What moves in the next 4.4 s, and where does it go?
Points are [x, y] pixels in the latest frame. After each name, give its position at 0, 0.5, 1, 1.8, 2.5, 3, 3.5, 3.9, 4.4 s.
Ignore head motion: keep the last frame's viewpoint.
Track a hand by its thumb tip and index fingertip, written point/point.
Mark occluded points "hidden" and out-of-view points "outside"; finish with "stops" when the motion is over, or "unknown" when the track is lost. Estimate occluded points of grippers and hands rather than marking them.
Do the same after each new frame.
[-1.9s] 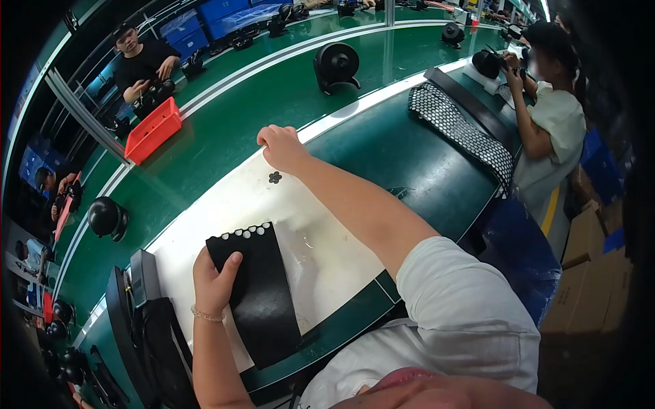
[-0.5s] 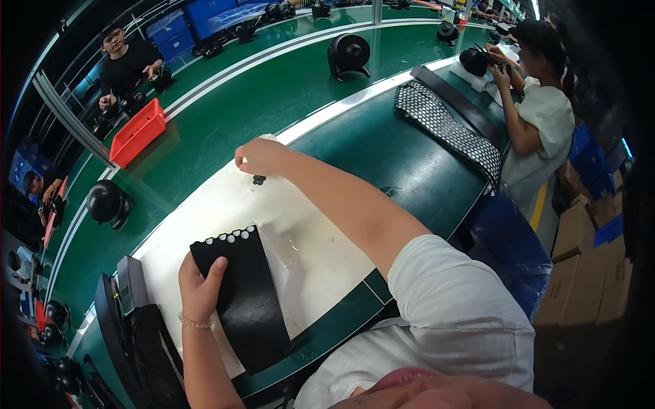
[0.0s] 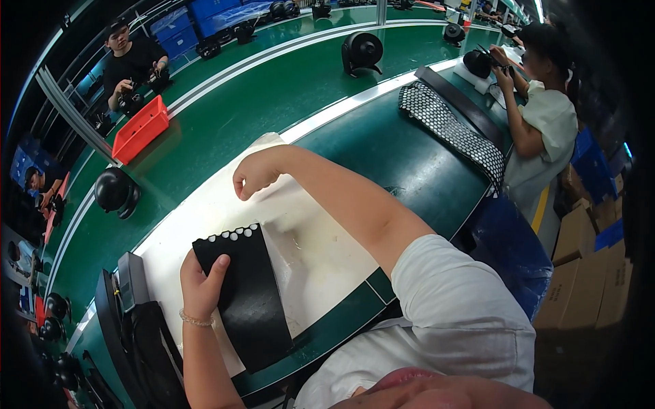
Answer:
right hand: [246, 200]/[246, 198] [248, 208]/[248, 205] [233, 181]/[245, 191] [268, 106]/[262, 117] [260, 131]/[244, 111] [247, 106]/[237, 119] [258, 100]/[228, 149] [260, 212]/[248, 208] [216, 174]/[213, 164]

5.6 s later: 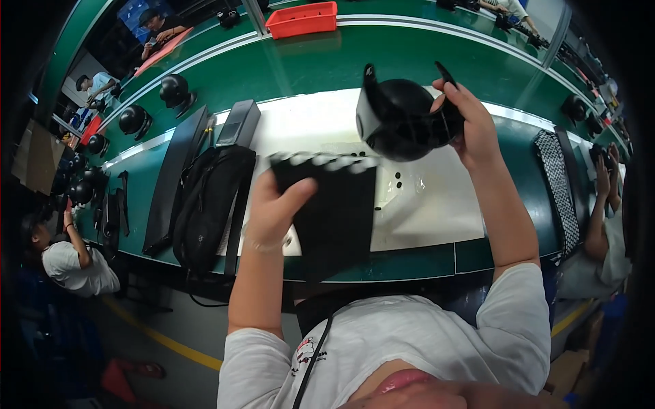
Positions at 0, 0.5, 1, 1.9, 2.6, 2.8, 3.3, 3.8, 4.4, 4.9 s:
black sheet of adhesive foot pads: [330, 213] [347, 261] [379, 261] [383, 260] [379, 267] [378, 269] [380, 257] [371, 268] [369, 267] [387, 255]
black round fan with crescent base: [403, 119] [371, 165] stops
left hand: [307, 186]/[309, 165] [330, 250]/[330, 231] [378, 248]/[375, 236] [382, 243]/[370, 242] [380, 244]/[370, 244] [380, 243]/[371, 241] [368, 250]/[362, 221] [364, 249]/[363, 236] [365, 243]/[362, 231] [372, 245]/[368, 232]
right hand: [450, 84]/[435, 85] [409, 126]/[392, 131] [388, 240]/[382, 214] [384, 240]/[384, 211] [377, 256]/[376, 250] [375, 244]/[377, 232] [388, 247]/[399, 203] [391, 255]/[387, 260] [388, 237]/[402, 216] [409, 174]/[434, 107]

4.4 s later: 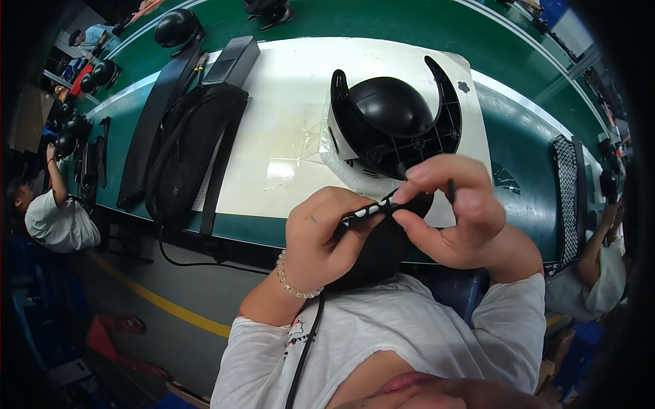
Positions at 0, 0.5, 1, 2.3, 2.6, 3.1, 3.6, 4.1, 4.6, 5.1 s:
black sheet of adhesive foot pads: [374, 247] [393, 233] [397, 232] [409, 233] [410, 230] [411, 224] [411, 226] [397, 241] [397, 237] [379, 251]
left hand: [369, 214]/[370, 200] [376, 218]/[375, 202] [389, 200]/[392, 187] [399, 197]/[400, 186] unknown
right hand: [401, 213]/[437, 195] [437, 140]/[490, 68] [430, 141]/[478, 60] [442, 171]/[450, 140] [451, 197]/[440, 171] [458, 136]/[457, 128] [455, 175]/[462, 143] [420, 213]/[421, 207] [428, 217]/[438, 214] [396, 264]/[387, 252]

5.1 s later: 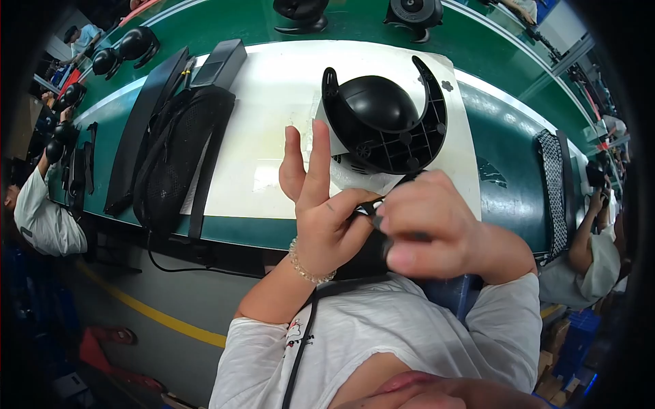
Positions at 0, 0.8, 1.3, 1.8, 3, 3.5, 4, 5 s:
black sheet of adhesive foot pads: [370, 245] [376, 238] [382, 233] [386, 228] [387, 228] [389, 225] stops
black round fan with crescent base: [382, 120] [382, 120] [375, 118] [373, 122] [365, 123] [382, 123] [380, 123] [367, 9]
right hand: [389, 257]/[380, 243] [384, 165]/[357, 138] [347, 91]/[332, 17] [360, 121]/[317, 71] [392, 111]/[330, 79] [432, 64]/[427, 64] [433, 77]/[432, 76] [394, 15]/[388, 10]

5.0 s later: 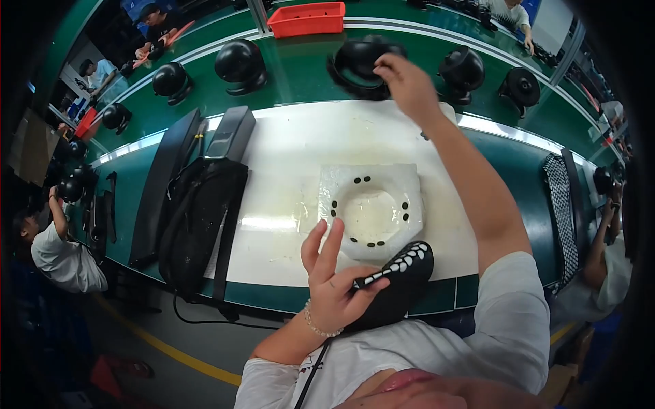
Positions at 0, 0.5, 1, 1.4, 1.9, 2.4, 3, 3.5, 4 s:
black sheet of adhesive foot pads: [394, 288] [400, 283] [389, 289] [388, 298] [380, 303] [382, 304] [379, 305] [378, 308] [382, 294]
black round fan with crescent base: [366, 65] [408, 57] stops
black round fan with crescent base: [462, 72] [474, 72] [468, 96] [390, 196] [380, 206] stops
left hand: [384, 278]/[372, 269] [383, 291]/[376, 278] [380, 278]/[368, 265] [371, 297]/[360, 287] [363, 299]/[349, 286] [376, 291]/[370, 278] [375, 288]/[367, 278] [380, 288]/[362, 279] [373, 274]/[367, 265]
right hand: [393, 70]/[387, 64] [443, 89]/[447, 86] [496, 69]/[489, 76] [442, 120]/[417, 134] [410, 290]/[421, 264] [417, 284]/[421, 265] [413, 279]/[413, 272] [403, 296]/[408, 300] [415, 224]/[438, 166]

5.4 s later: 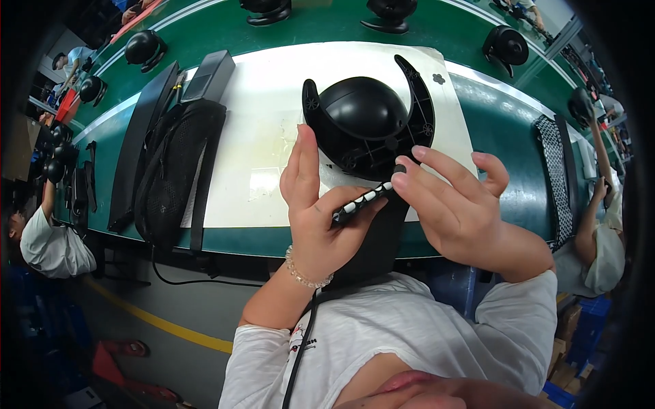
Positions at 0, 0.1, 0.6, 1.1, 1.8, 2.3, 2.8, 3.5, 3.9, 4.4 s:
black sheet of adhesive foot pads: [372, 233] [371, 233] [377, 230] [376, 228] [364, 244] [361, 241] [359, 249] [357, 248] [366, 238] [369, 235]
left hand: [374, 201]/[367, 189] [371, 201]/[364, 190] [369, 201]/[363, 189] [370, 202]/[362, 190] [371, 227]/[340, 212] [368, 219]/[346, 214] [370, 217]/[348, 208] [359, 214]/[348, 210] [375, 204]/[350, 197] [378, 203]/[352, 201]
right hand: [422, 194]/[401, 175] [426, 191]/[407, 166] [430, 128]/[423, 120] [427, 162]/[426, 125] [406, 214]/[410, 207] [387, 239]/[377, 240] [383, 227]/[378, 227] [374, 247]/[368, 252] [365, 162]/[360, 74] [361, 152]/[337, 66]

